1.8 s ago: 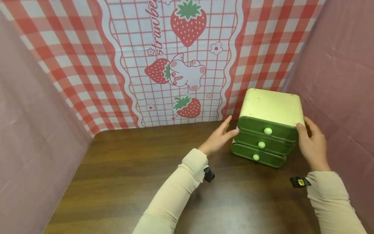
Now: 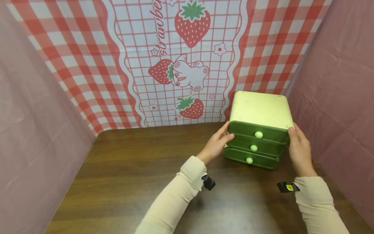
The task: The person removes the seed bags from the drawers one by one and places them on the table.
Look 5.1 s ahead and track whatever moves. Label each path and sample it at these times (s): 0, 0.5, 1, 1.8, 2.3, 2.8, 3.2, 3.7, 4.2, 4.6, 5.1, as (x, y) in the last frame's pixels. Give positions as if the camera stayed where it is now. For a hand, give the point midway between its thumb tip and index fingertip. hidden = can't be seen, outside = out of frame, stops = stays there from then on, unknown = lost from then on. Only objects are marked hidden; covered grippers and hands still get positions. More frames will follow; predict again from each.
small green three-drawer cabinet: (259, 123) (241, 123) (224, 124) (200, 126) stops
green drawer with round knob: (259, 133) (241, 134) (225, 134) (201, 137) stops
left hand: (234, 127) (216, 130) (201, 133) (177, 139) (173, 139) (173, 138) (172, 135) (173, 123) (176, 117) stops
right hand: (296, 124) (274, 122) (256, 122) unknown

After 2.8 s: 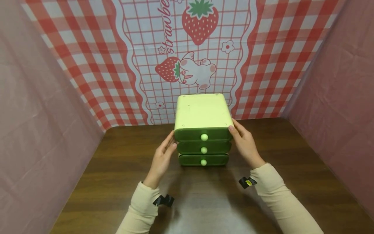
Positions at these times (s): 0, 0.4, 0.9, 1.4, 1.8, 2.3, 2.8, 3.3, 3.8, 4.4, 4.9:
green drawer with round knob: (204, 135) (204, 135) (204, 135) (204, 135) (204, 135) (205, 135) (205, 137) (206, 142) (208, 148) (209, 155) (209, 156)
left hand: (179, 136) (178, 134) (179, 122) (182, 116) stops
right hand: (233, 122) (239, 120) (230, 129) (208, 142) (204, 139) (204, 138) (204, 141) (204, 150) (207, 161) (210, 176) (209, 180)

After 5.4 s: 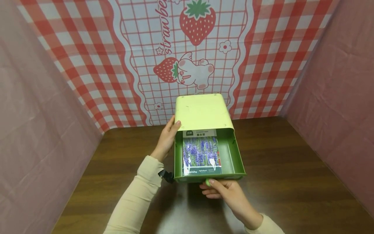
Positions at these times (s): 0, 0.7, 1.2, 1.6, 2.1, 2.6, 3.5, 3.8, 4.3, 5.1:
right hand: (209, 181) (220, 187) (233, 162) (221, 143) (209, 146) (209, 149) (207, 151) (207, 149) (207, 148) (212, 140)

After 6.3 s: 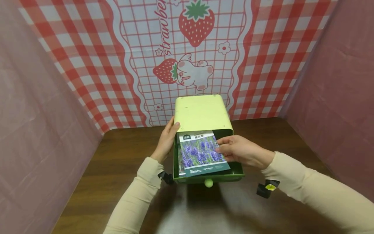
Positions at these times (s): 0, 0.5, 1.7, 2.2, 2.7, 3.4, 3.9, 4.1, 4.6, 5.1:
lavender seed packet: (202, 154) (215, 162) (246, 107) (242, 119) (240, 133) (240, 140) stops
right hand: (218, 146) (227, 153) (260, 108) (256, 119) (252, 134) (248, 140) (251, 143) (251, 142) (248, 125) (234, 114)

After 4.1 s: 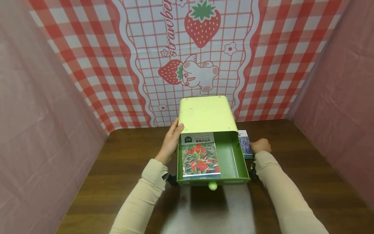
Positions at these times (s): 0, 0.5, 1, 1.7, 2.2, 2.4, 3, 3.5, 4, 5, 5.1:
right hand: (257, 145) (253, 127) (240, 115) (214, 145) (211, 149) (210, 150) (212, 144) (218, 140) (217, 148) (218, 145) (219, 145)

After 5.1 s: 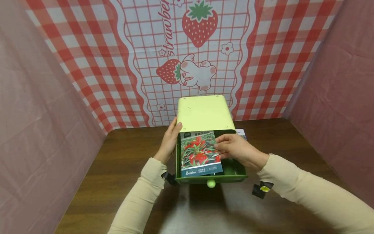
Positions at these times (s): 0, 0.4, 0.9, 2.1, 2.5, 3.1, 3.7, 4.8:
red balsam flower seed packet: (200, 153) (202, 156) (210, 165) (253, 113) (258, 115) (257, 129) (258, 140) (256, 144)
right hand: (217, 144) (219, 147) (227, 153) (268, 111) (273, 114) (272, 126) (274, 138) (271, 144)

